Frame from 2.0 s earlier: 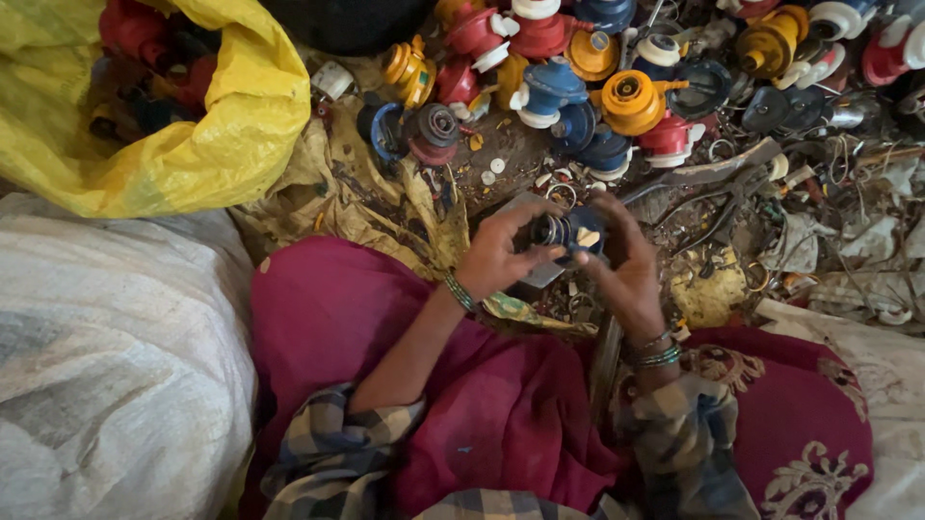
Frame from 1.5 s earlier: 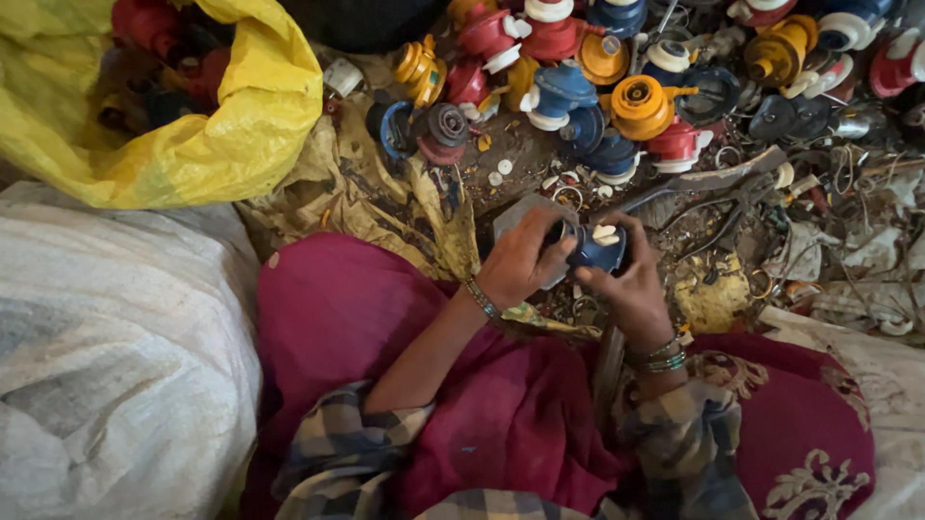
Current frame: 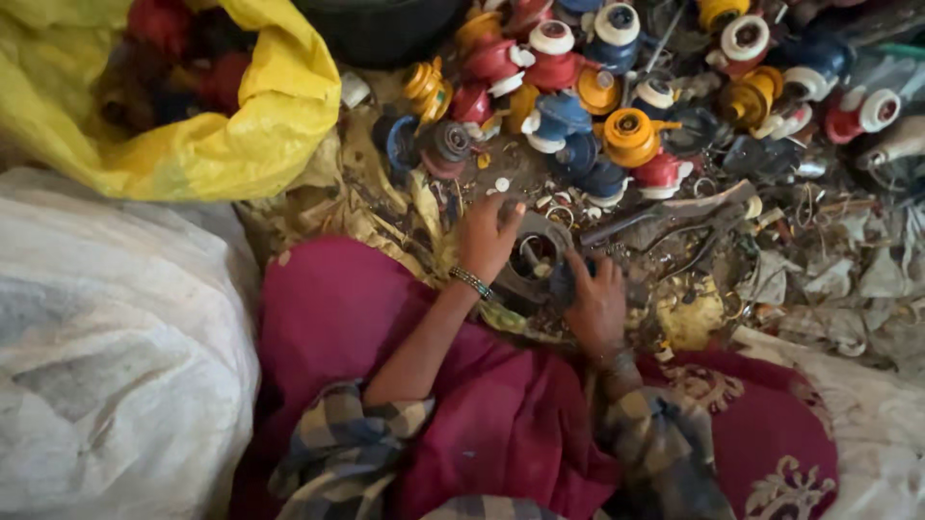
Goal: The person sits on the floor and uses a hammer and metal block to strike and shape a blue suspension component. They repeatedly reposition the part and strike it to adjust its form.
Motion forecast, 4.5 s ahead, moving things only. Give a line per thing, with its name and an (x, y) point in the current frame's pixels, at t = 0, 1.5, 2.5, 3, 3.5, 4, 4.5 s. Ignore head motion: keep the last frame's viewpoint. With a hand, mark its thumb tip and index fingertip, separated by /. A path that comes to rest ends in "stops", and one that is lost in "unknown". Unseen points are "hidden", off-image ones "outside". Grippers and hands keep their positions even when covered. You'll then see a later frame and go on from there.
blue gas regulator body: (572, 277) (595, 273) (629, 275) (724, 259) (738, 276) (736, 280) (691, 273)
left hand: (521, 205)/(510, 196) (591, 268)/(589, 233) (505, 187)/(507, 214) (586, 258)/(568, 250) (597, 239)/(595, 238) (602, 196)/(602, 195) (474, 128)/(496, 124)
right hand: (577, 295)/(578, 251) (594, 272)/(596, 248) (662, 261)/(636, 258) (700, 243)/(757, 242) (783, 276)/(760, 258) (698, 278)/(756, 265) (649, 278)/(704, 259)

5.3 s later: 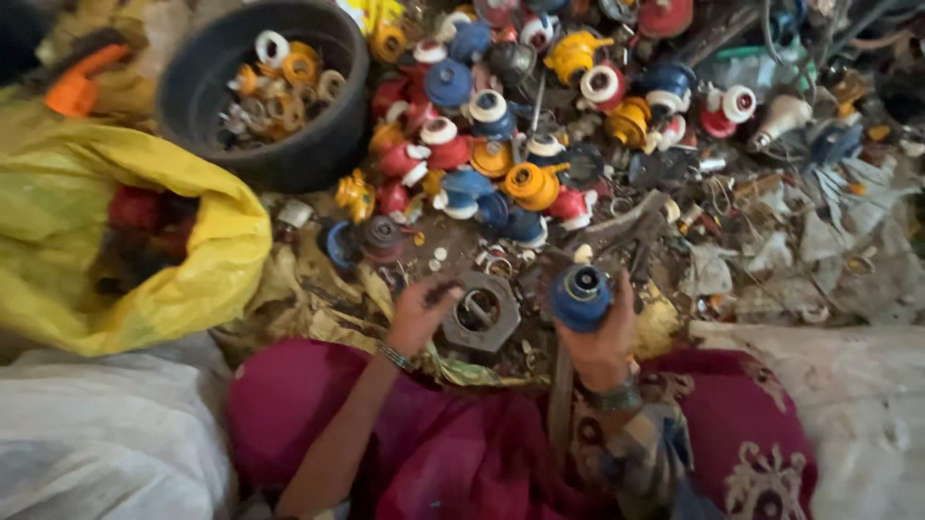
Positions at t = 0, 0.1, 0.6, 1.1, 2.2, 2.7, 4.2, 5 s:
blue gas regulator body: (580, 296) (571, 305) (518, 319) (498, 323) (459, 311) (453, 313) (442, 309) (450, 307)
wooden-handled hammer: (562, 383) (562, 383) (562, 383) (562, 383) (562, 385) (562, 382) (506, 377) (496, 354)
left hand: (460, 289)/(457, 275) (485, 319)/(483, 296) (518, 344)/(506, 298) (516, 340)/(489, 302) (438, 309)/(435, 298) (434, 298)/(428, 308) (426, 298)/(415, 294) (434, 275)/(424, 287)
right hand: (574, 303)/(630, 269) (610, 289)/(601, 272) (540, 315)/(521, 306) (541, 316)/(497, 305) (561, 363)/(564, 342) (556, 365)/(548, 351) (497, 375)/(514, 347) (496, 357)/(512, 331)

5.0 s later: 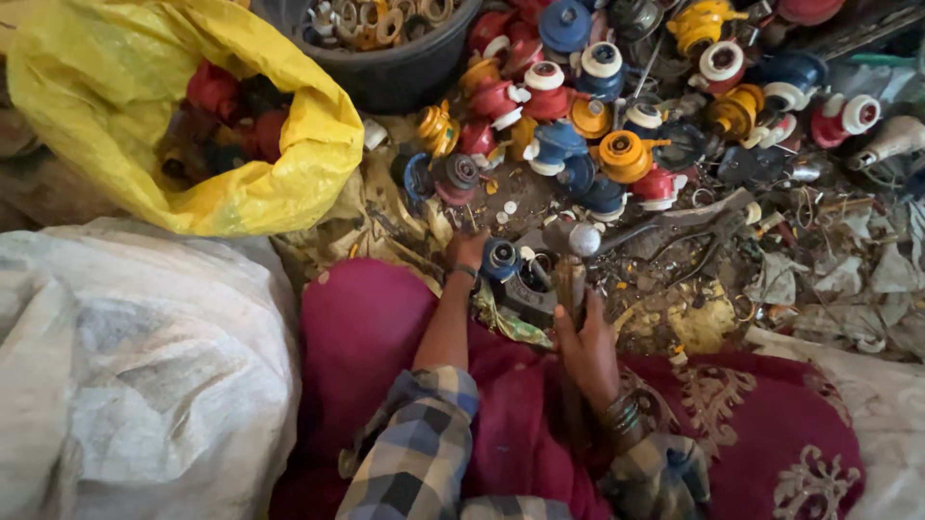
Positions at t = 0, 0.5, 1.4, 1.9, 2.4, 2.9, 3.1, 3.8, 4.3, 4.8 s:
wooden-handled hammer: (572, 306) (600, 280) (616, 263) (751, 232) (640, 261) (602, 277) (655, 257) (664, 266) (676, 299) (663, 309)
left hand: (490, 225)/(476, 235) (491, 225)/(480, 236) (486, 228)/(476, 239) (479, 224)/(474, 232) (483, 225)/(471, 240) (478, 217)/(472, 232) (476, 227)/(470, 241) (475, 224)/(467, 242) (484, 214)/(491, 201) (486, 207)/(494, 239)
right hand: (560, 312)/(577, 291) (581, 300)/(594, 289) (570, 292)/(586, 279) (704, 264)/(714, 245) (634, 259)/(648, 261) (592, 276)/(616, 258) (648, 265)/(660, 262) (655, 280)/(672, 270) (674, 292)/(675, 290) (655, 301)/(675, 288)

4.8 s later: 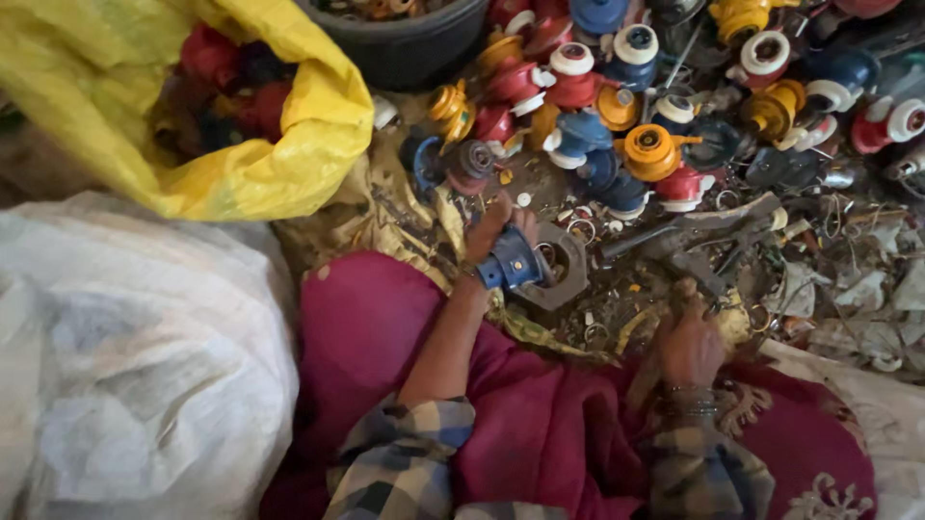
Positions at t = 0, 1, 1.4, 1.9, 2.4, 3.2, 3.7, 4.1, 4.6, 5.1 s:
blue gas regulator body: (510, 261) (548, 307) (574, 279) (604, 277) (560, 288) (604, 286) (610, 283) (632, 280) (612, 275) (603, 292)
left hand: (502, 202)/(508, 236) (491, 201)/(501, 230) (575, 262)/(585, 266) (580, 254)/(589, 252) (522, 216)/(534, 224) (534, 211)/(536, 224) (565, 236)/(562, 228) (599, 300)/(604, 261) (623, 321)/(631, 261) (615, 334)/(627, 261)
right hand: (668, 307)/(689, 295) (553, 316)/(565, 278) (577, 305)/(622, 265) (589, 272)/(617, 235) (564, 288)/(566, 270) (585, 278)/(598, 254) (659, 267)/(637, 238) (699, 270)/(647, 230) (608, 283)/(644, 254) (596, 290)/(617, 258)

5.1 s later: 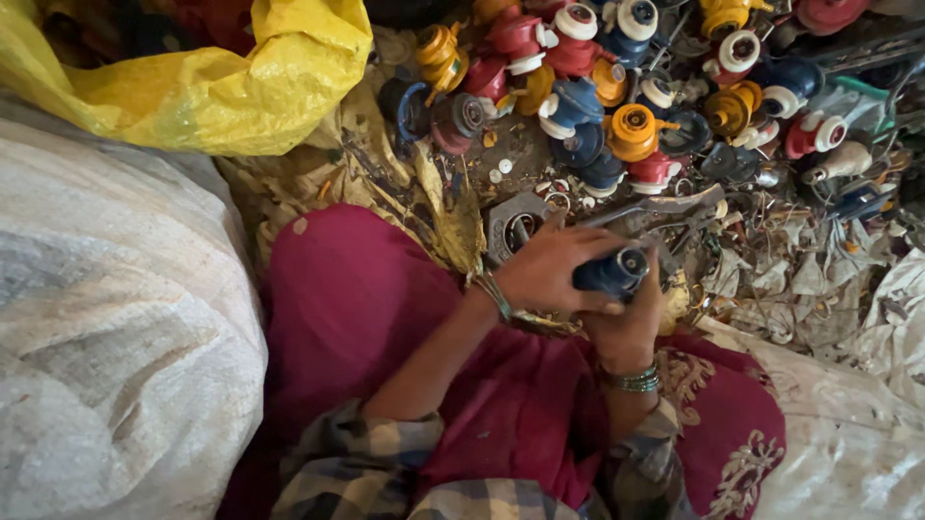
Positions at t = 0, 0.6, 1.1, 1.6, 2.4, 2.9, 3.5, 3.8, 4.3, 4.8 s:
blue gas regulator body: (611, 273) (601, 275) (535, 246) (541, 244) (534, 240) (548, 241) (569, 243) (569, 243) (569, 243) (548, 243)
left hand: (613, 315)/(631, 244) (608, 322)/(617, 249) (544, 276)/(532, 218) (529, 276)/(541, 219) (539, 269)/(530, 212) (621, 293)/(621, 245) (649, 333)/(659, 313) (640, 334)/(649, 313) (633, 339)/(656, 318) (534, 276)/(556, 207)
right hand: (600, 270)/(618, 239) (613, 297)/(617, 261) (640, 280)/(610, 272) (752, 310)/(729, 299) (753, 309)/(727, 286) (737, 304)/(717, 280) (707, 300)/(676, 285) (691, 300)/(659, 286) (698, 292)/(672, 285) (599, 213)/(615, 216)

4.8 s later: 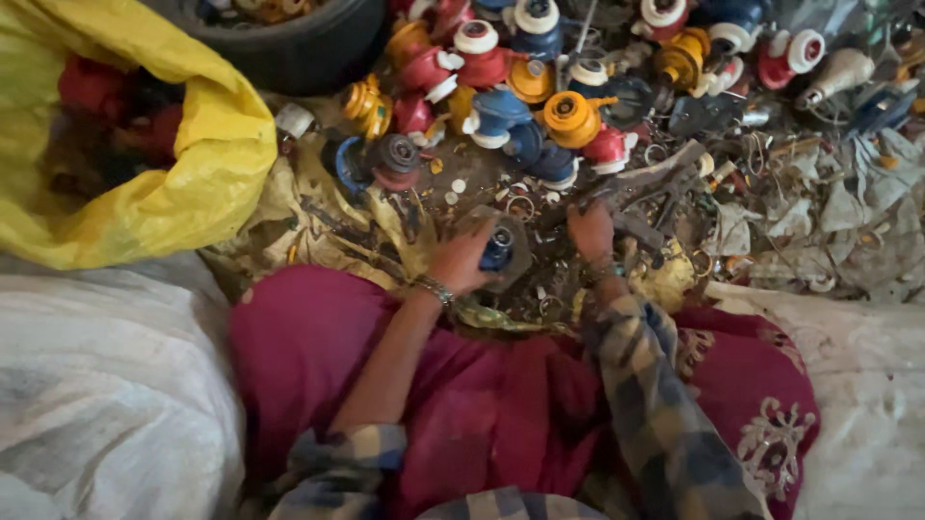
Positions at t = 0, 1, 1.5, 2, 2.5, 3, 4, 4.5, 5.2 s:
blue gas regulator body: (496, 247) (496, 261) (491, 263) (497, 255) (500, 260) (494, 250) (506, 271) (499, 271) (498, 269)
long curved machete: (639, 179) (590, 245) (535, 290) (560, 286) (550, 289) (555, 290) (552, 283) (534, 286) (638, 252)
left hand: (498, 280)/(499, 210) (500, 288)/(491, 230) (487, 265)/(484, 232) (505, 278)/(491, 231) (504, 271)/(509, 236) (504, 273)/(485, 229) (497, 289)/(502, 275) (495, 292)/(496, 288) (499, 290)/(493, 289)
right hand: (566, 200)/(586, 199) (589, 344)/(590, 353) (549, 377)/(550, 380) (556, 373)/(553, 377) (549, 375)/(550, 377) (551, 373)/(552, 371) (546, 372)/(557, 366) (537, 374)/(550, 369) (579, 386)/(590, 379)

